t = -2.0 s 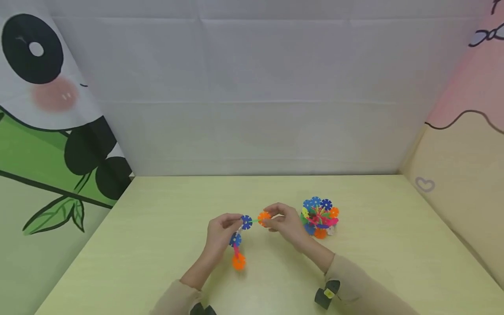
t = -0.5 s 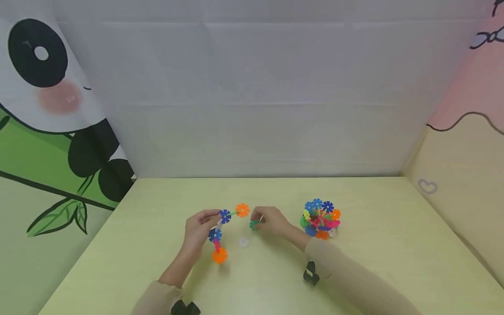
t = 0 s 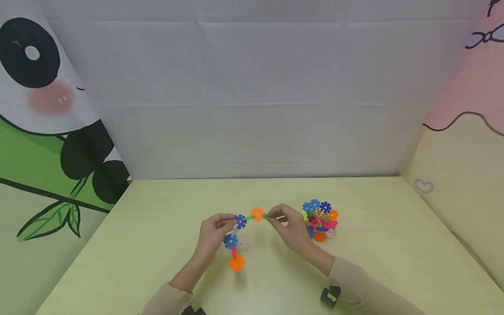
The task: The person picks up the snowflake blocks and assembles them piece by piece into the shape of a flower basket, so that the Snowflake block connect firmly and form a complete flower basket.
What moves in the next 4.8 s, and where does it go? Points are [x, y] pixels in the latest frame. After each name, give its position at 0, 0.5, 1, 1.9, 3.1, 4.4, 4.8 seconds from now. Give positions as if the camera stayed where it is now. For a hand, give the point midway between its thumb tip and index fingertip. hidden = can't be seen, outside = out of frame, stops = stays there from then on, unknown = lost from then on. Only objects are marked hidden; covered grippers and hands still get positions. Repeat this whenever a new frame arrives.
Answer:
curved chain of snowflake blocks (basket handle): [240, 221] [241, 230] [239, 241] [195, 233] [233, 236] [248, 211] [258, 213]
green snowflake block: [269, 216] [266, 217] [265, 225] [222, 217] [258, 222] [277, 218] [282, 226]
white snowflake block: [241, 246] hidden hidden [241, 243] [271, 222] [283, 223] [282, 225]
left hand: [229, 219] [237, 218] [245, 221] [203, 212] [239, 216] [239, 221] [242, 222]
right hand: [261, 217] [258, 219] [256, 226] [235, 240] [265, 220] [274, 218] [270, 220]

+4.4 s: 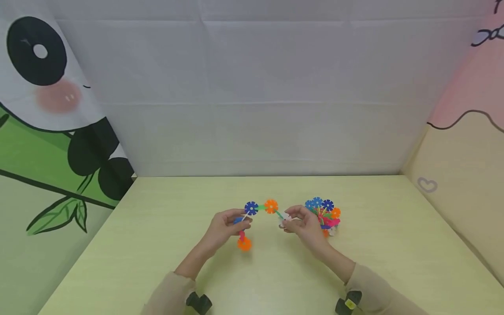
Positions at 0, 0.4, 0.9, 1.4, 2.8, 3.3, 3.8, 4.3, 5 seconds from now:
curved chain of snowflake blocks (basket handle): [251, 208] [260, 210] [256, 205] [255, 205] [263, 194] [272, 194] [277, 202] [280, 205] [281, 207]
green snowflake block: [280, 215] [285, 223] [279, 220] [277, 219] [287, 207] [296, 209] [299, 221] stops
white snowflake block: [285, 220] [284, 222] [283, 225] [280, 225] [290, 212] [298, 215] [303, 226] [302, 230] [299, 229]
multicolored snowflake block basket body: [323, 217] [323, 217] [323, 217] [319, 219] [276, 235] stops
left hand: [242, 218] [245, 219] [237, 214] [236, 214] [245, 204] [248, 214] [249, 217] [251, 218] [251, 222]
right hand: [276, 215] [273, 217] [310, 198] [322, 209] [282, 212] [290, 216] [294, 227] stops

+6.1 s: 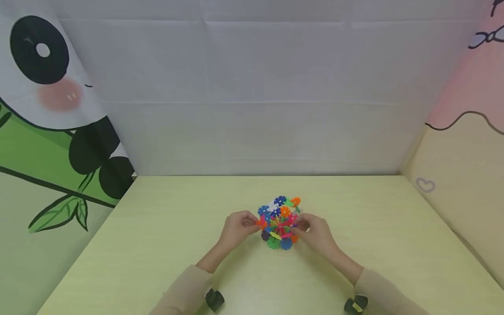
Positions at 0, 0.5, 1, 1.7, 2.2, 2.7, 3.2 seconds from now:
curved chain of snowflake blocks (basket handle): [280, 201] [275, 194] [274, 189] [267, 180] [267, 180] [269, 183] [273, 187]
green snowflake block: [298, 209] [290, 199] [288, 194] [280, 188] [281, 188] [285, 191] [291, 197]
multicolored snowflake block basket body: [280, 229] [276, 223] [275, 219] [272, 216] [272, 216] [273, 219] [278, 222]
left hand: [253, 225] [253, 223] [256, 219] [256, 208] [257, 210] [257, 213] [253, 214]
right hand: [284, 228] [266, 230] [264, 224] [263, 213] [263, 214] [264, 217] [282, 200]

